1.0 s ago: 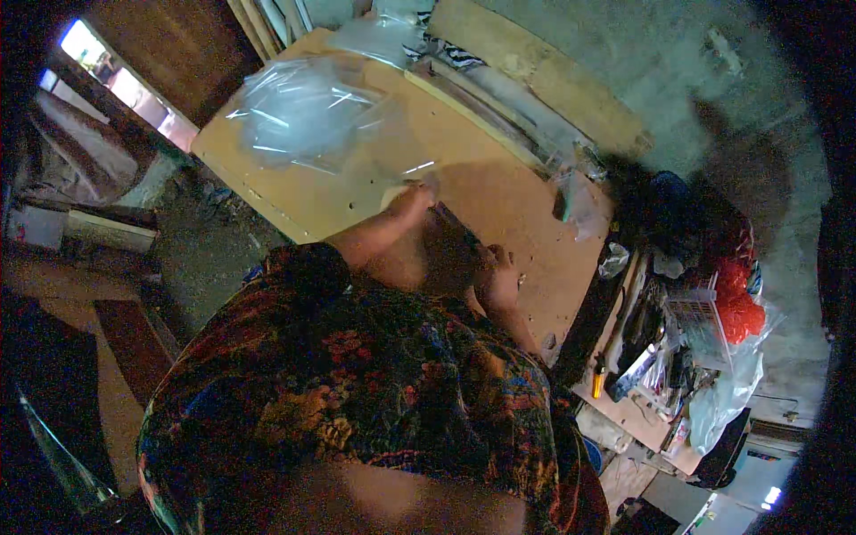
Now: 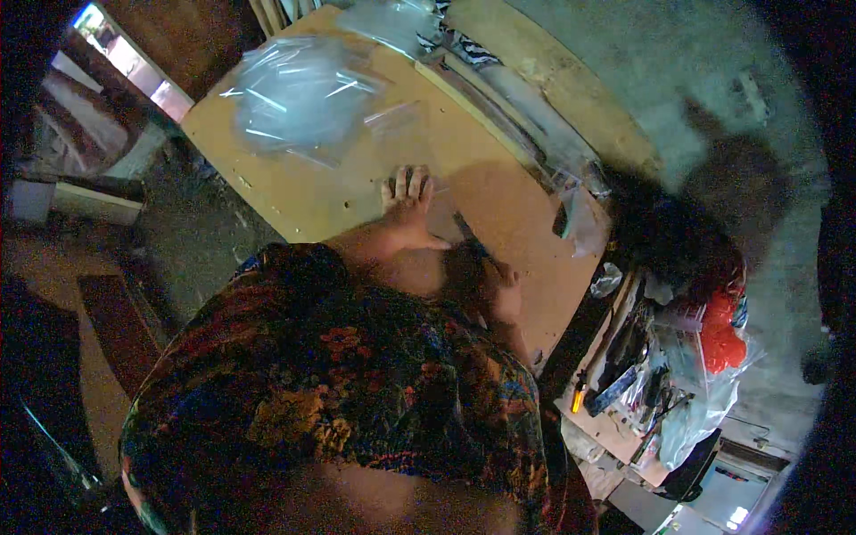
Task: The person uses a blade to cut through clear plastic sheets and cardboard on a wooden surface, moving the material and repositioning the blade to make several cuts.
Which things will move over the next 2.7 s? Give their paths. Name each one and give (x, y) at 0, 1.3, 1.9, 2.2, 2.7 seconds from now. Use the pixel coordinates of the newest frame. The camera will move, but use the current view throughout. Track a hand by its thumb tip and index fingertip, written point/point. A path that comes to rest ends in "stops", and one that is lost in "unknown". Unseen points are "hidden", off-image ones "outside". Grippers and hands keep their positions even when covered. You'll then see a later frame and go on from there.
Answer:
knife with dark teal handle: (476, 245) (473, 228) (471, 186) (479, 194) (477, 204)
clear plastic sheet: (408, 160) (442, 230) (437, 223) (343, 134) hidden
left hand: (442, 242)/(428, 178) (453, 302)/(439, 302) (429, 232)/(434, 199) (349, 111)/(348, 105) (511, 165)/(526, 150)
right hand: (486, 278)/(484, 259) (486, 258)/(486, 244) (479, 217)/(480, 205) (492, 227)/(493, 218) (484, 244)/(488, 226)

